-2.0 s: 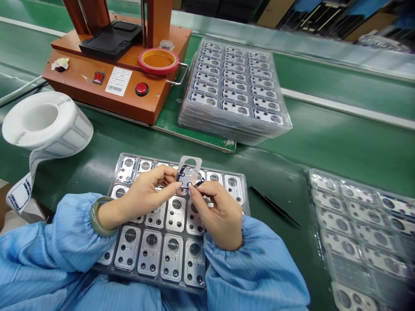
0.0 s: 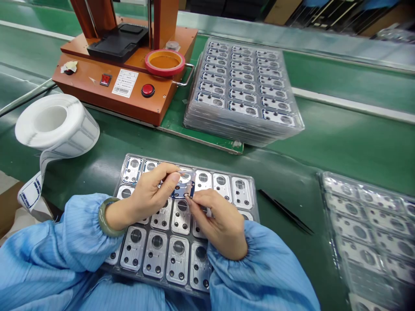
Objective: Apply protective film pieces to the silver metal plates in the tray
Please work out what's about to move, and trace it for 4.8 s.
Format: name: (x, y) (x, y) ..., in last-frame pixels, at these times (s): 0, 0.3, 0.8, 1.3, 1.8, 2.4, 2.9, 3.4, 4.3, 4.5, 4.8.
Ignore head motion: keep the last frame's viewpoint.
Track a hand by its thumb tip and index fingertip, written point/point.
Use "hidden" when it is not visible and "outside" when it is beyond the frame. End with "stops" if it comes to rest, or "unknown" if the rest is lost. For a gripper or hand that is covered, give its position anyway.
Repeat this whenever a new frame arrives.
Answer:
silver metal plate: (184, 183) (182, 185) (181, 188) (180, 187) (181, 192) (182, 200) (183, 202) (181, 196) (180, 211) (184, 209) (180, 187)
dark-edged protective film piece: (184, 187) (182, 188) (181, 191) (180, 190) (181, 195) (182, 203) (182, 204) (180, 198) (180, 213) (183, 211) (181, 189)
left hand: (176, 175)/(181, 177) (176, 174)/(178, 178) (175, 172)/(175, 180) (174, 172)/(174, 180) (178, 175)/(175, 185) (183, 182)/(177, 192) (183, 182)/(177, 191) (180, 178)/(175, 186) (178, 197)/(177, 200) (179, 195)/(181, 196) (179, 174)/(173, 176)
right hand: (191, 201)/(188, 203) (187, 204)/(186, 204) (190, 211)/(191, 202) (196, 201)/(193, 195) (191, 199)/(191, 209) (190, 201)/(195, 209) (190, 202)/(195, 212) (186, 209)/(191, 210) (187, 206)/(190, 213) (189, 203)/(194, 210) (191, 196)/(191, 209)

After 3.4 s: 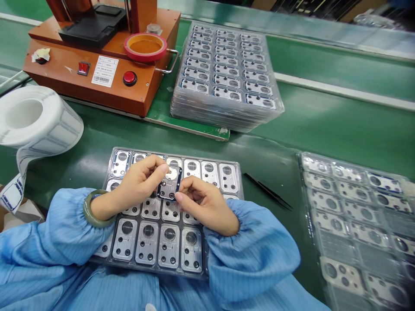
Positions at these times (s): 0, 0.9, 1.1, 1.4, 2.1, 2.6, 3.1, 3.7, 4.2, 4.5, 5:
silver metal plate: (169, 184) (170, 199) (173, 196) (168, 175) (170, 172) (171, 172) (173, 171) (172, 171) (179, 169) (170, 168) (170, 168)
dark-edged protective film piece: (169, 187) (170, 200) (173, 198) (170, 178) (171, 175) (172, 175) (175, 174) (174, 174) (179, 170) (170, 170) (170, 170)
left hand: (167, 166)/(163, 175) (166, 185)/(165, 188) (167, 183)/(170, 184) (166, 162)/(161, 165) (165, 159)/(161, 162) (167, 159)/(162, 161) (169, 159)/(163, 162) (166, 159)/(161, 161) (167, 160)/(161, 150) (168, 162)/(164, 163) (195, 269)/(186, 221)
right hand: (174, 195)/(179, 197) (175, 193)/(179, 199) (177, 190)/(182, 196) (179, 183)/(179, 195) (179, 187)/(182, 192) (176, 185)/(182, 188) (181, 185)/(186, 188) (176, 187)/(180, 187) (187, 168)/(187, 169) (187, 168)/(193, 172) (179, 168)/(183, 176)

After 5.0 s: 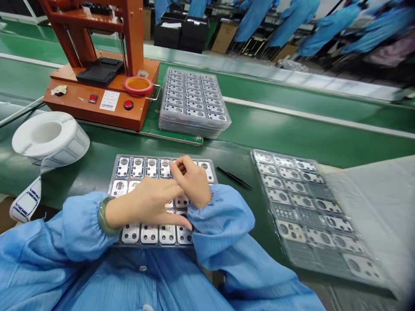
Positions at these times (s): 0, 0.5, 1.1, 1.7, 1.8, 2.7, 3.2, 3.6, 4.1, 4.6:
white roll of film pieces: (50, 138) (50, 138) (50, 138) (50, 138) (50, 138) (61, 138) (64, 136) (61, 138) stops
left hand: (189, 225)/(180, 198) (158, 224)/(160, 231) (159, 230)/(165, 233) (168, 260)/(167, 241) (162, 249)/(171, 249) (10, 204)/outside (36, 170)/(31, 163) (42, 164)/(42, 167) (39, 166)/(38, 168) (37, 167)/(39, 169)
right hand: (171, 164)/(174, 170) (175, 160)/(168, 168) (153, 170)/(151, 174) (144, 183)/(145, 186) (144, 185)/(143, 189) (136, 213)/(132, 214) (98, 222)/(93, 228) (122, 217)/(117, 220) (128, 216)/(125, 217) (121, 218)/(115, 220)

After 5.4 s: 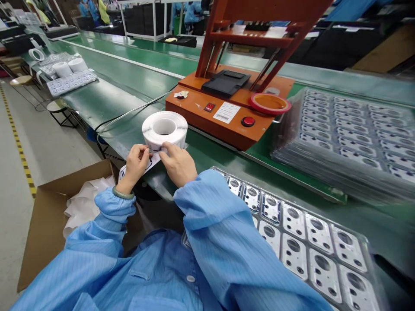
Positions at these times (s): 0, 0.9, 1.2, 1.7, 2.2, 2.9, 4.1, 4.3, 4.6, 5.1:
dark-edged protective film piece: (153, 154) (145, 153) (146, 153) (149, 157) (148, 157) (147, 158) (142, 160) (143, 160) (140, 170) (144, 176)
left hand: (148, 150)/(148, 152) (139, 146)/(139, 146) (140, 148)/(140, 149) (144, 156)/(144, 155) (143, 157)/(143, 155) (139, 151)/(140, 153) (132, 161)/(133, 159) (133, 161)/(134, 159) (133, 169)/(133, 166) (137, 187)/(135, 185)
right hand: (163, 154)/(161, 155) (168, 159)/(165, 161) (169, 160)/(165, 161) (170, 162)/(166, 162) (170, 163)/(167, 163) (170, 164)/(167, 164) (170, 164)/(166, 164) (166, 166)/(164, 166) (167, 165)/(162, 166) (180, 177)/(176, 177)

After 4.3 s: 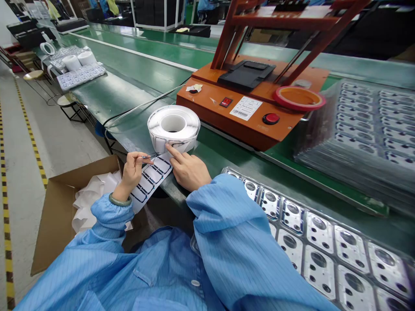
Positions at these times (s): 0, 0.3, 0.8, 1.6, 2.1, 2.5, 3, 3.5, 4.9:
dark-edged protective film piece: (151, 157) (148, 168) (153, 175) (273, 279) outside outside (346, 232) (351, 244) (334, 244)
left hand: (141, 158)/(142, 156) (141, 166)/(141, 164) (145, 186)/(144, 184) (243, 278)/(250, 297) (341, 307)/(330, 274) (394, 280)/(350, 254) (328, 231)/(310, 228) (334, 243)/(324, 245) (326, 245)/(316, 246)
right hand: (176, 164)/(173, 164) (177, 163)/(171, 164) (192, 178)/(187, 177) outside outside outside (368, 250)/(360, 259) (368, 260)/(360, 269) (351, 262)/(351, 275)

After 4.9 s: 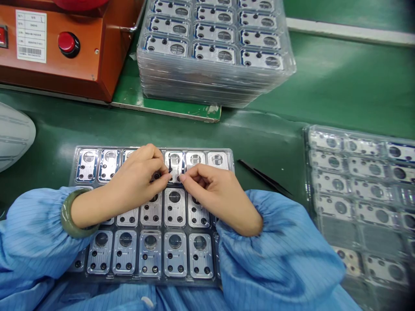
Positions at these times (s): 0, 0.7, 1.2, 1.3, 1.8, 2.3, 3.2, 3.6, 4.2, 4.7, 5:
silver metal plate: (174, 165) (174, 165) (174, 165) (174, 165) (174, 165) (174, 165) (183, 155) (190, 151) (183, 153) (183, 157) (180, 159)
dark-edged protective film piece: (174, 168) (174, 168) (175, 167) (175, 167) (176, 168) (175, 168) (183, 164) (193, 160) (187, 160) (183, 162) (181, 164)
left hand: (167, 174)/(163, 179) (167, 174)/(163, 178) (166, 175)/(164, 177) (166, 175)/(164, 176) (166, 175)/(164, 175) (167, 176)/(164, 175) (160, 172)/(168, 168) (163, 176)/(167, 146) (172, 176)/(174, 155) (170, 171)/(174, 161) (171, 171)/(174, 162)
right hand: (183, 177)/(185, 187) (183, 178)/(184, 188) (183, 178)/(186, 188) (183, 179)/(186, 188) (181, 180)/(187, 187) (179, 179)/(187, 184) (189, 175)/(194, 181) (194, 173)/(199, 179) (189, 174)/(190, 179) (186, 176)/(187, 180) (183, 179)/(182, 183)

